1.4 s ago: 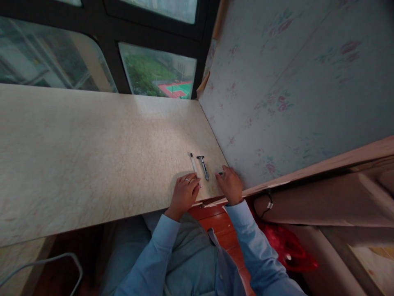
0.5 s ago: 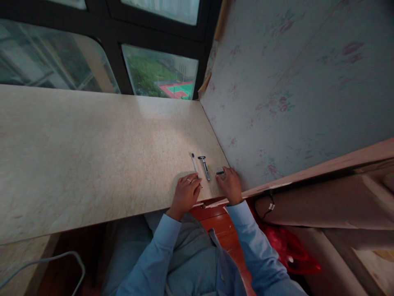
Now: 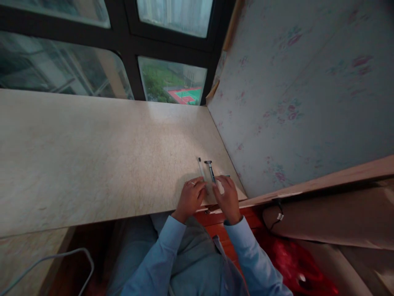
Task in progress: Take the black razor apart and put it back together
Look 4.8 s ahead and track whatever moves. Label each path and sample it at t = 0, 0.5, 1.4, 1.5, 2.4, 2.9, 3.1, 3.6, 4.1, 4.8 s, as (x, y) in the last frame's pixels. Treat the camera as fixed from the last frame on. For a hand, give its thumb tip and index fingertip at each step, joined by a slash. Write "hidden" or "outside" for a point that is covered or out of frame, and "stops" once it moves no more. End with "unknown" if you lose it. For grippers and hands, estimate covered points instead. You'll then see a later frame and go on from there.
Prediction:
razor cartridge in clear cover: (226, 177) (224, 177) (224, 177) (224, 177) (224, 177) (226, 176) (226, 176) (214, 171) (131, 176) (127, 179)
left hand: (203, 189)/(208, 184) (153, 181)/(157, 178) (146, 181)/(149, 179) (146, 181)/(149, 178) (147, 181)/(147, 177) (146, 180)/(146, 177) (146, 180)/(147, 177) (147, 181)/(148, 177) (109, 197)/(111, 192) (128, 191)/(121, 173)
right hand: (215, 183)/(214, 178) (173, 188)/(170, 192) (170, 190)/(167, 194) (170, 190)/(168, 195) (170, 190)/(167, 194) (218, 178)/(215, 174) (225, 178)/(229, 169) (211, 175)/(216, 165) (132, 183)/(125, 172) (152, 189)/(145, 178)

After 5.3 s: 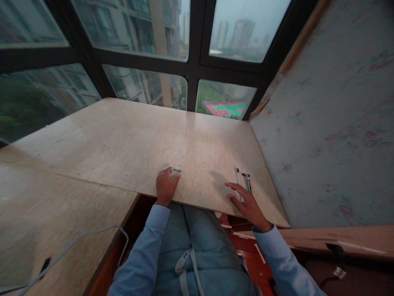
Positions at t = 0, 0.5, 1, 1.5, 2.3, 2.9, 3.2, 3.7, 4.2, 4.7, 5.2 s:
white toothbrush with dark bristles: (238, 183) (238, 183) (238, 183) (238, 183) (238, 183) (235, 188) (226, 194) (207, 177) (162, 171) stops
black and silver razor handle: (249, 187) (249, 187) (249, 187) (203, 181) (189, 176) stops
black razor head with green strip: (246, 174) (246, 174) (245, 173) (197, 168) (190, 164) stops
left hand: (178, 175)/(173, 168) (179, 175)/(173, 169) (175, 175)/(172, 170) (176, 174)/(174, 170) (173, 176)/(173, 170) (170, 176)/(171, 171) (179, 188)/(182, 184) (207, 193)/(204, 188) (159, 175)/(159, 175) (162, 172)/(161, 177) (162, 171)/(160, 176)
right hand: (229, 194)/(225, 184) (253, 184)/(253, 178) (249, 184)/(246, 184) (203, 181)/(201, 180) (212, 175)/(213, 169) (235, 188)/(234, 189) (225, 193)/(225, 196) (206, 179)/(207, 183) (218, 182)/(217, 183) stops

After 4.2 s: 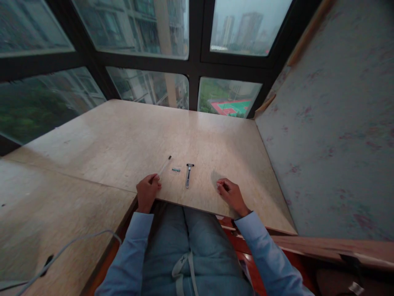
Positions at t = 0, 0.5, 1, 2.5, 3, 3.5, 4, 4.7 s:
left hand: (158, 176)/(158, 176) (162, 173)/(161, 178) (161, 172)/(160, 176) (195, 183)/(196, 183) (216, 187)/(214, 192) (216, 189)/(213, 194) (215, 189)/(213, 194) (214, 183)/(212, 188)
right hand: (219, 184)/(217, 185) (219, 184)/(217, 184) (219, 184)/(217, 185) (219, 182)/(218, 184) (249, 183)/(246, 184) (243, 183)/(240, 184) stops

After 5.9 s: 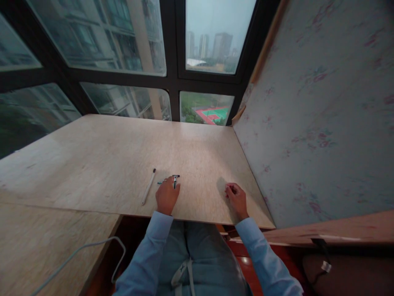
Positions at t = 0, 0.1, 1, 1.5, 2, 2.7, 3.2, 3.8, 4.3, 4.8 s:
black and silver razor handle: (174, 185) (175, 184) (200, 190) (200, 190) (203, 193) (203, 195) (204, 192) (229, 183) (238, 193) (236, 190)
black razor head with green strip: (176, 176) (176, 176) (203, 176) (205, 178) (208, 182) (211, 185) (226, 188) (250, 202) (247, 201) (245, 201)
left hand: (177, 184)/(175, 179) (178, 185)/(175, 180) (201, 184)/(204, 185) (202, 181)/(205, 187) (204, 183)/(206, 192) (206, 185)/(207, 193) (206, 184)/(208, 191) (237, 181)/(235, 189) (243, 184)/(239, 188) (235, 190)/(236, 185)
right hand: (227, 187)/(225, 187) (227, 186)/(225, 187) (226, 188)/(224, 189) (225, 189)/(222, 189) (217, 189)/(216, 185) (211, 189)/(211, 185) (226, 191)/(224, 188) (251, 205)/(249, 202) (248, 204)/(247, 202) (246, 205)/(245, 202)

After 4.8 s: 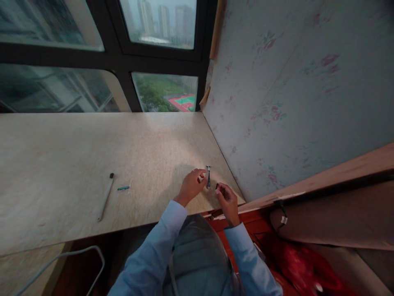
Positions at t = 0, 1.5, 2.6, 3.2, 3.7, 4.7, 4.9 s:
white toothbrush with dark bristles: (106, 197) (106, 197) (141, 197) (197, 185) (189, 180) (183, 187) (184, 188)
black razor head with green strip: (217, 187) (163, 193) (152, 193) (171, 180) (172, 183) (172, 189) (174, 192)
left hand: (207, 178)/(207, 172) (164, 196)/(165, 194) (156, 196)/(156, 194) (174, 183)/(173, 179) (183, 188)/(183, 186) (169, 190)/(175, 184) (170, 195)/(178, 189)
right hand: (217, 190)/(217, 187) (88, 214)/(102, 203) (132, 210)/(126, 214) (191, 190)/(188, 187) (181, 185)/(183, 183) (171, 195)/(173, 194) (172, 196)/(174, 196)

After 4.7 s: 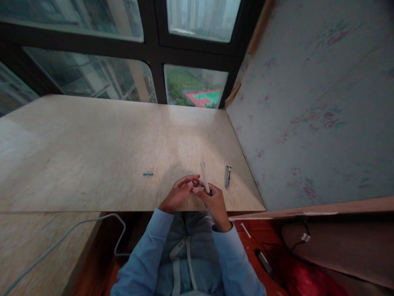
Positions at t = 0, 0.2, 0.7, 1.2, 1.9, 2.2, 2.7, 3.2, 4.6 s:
white toothbrush with dark bristles: (206, 183) (207, 184) (205, 185) (203, 184) (202, 184) (204, 185) (205, 185) (203, 185) (190, 200)
black razor head with green strip: (195, 183) (197, 186) (197, 186) (192, 182) (186, 179) (188, 181) (191, 182) (189, 185) hidden
left hand: (193, 183)/(198, 178) (194, 187)/(201, 184) (196, 189)/(196, 183) (192, 185)/(192, 181) (187, 181)/(186, 178) (189, 182)/(187, 179) (190, 184)/(190, 180) (183, 184)/(197, 181) unknown
right hand: (195, 188)/(195, 188) (196, 189)/(195, 189) (192, 189)/(195, 190) (196, 186)/(195, 186) (195, 183)/(194, 190) (195, 183)/(195, 187) (198, 183)/(197, 187) (196, 183)/(197, 192) (193, 199)/(188, 210)

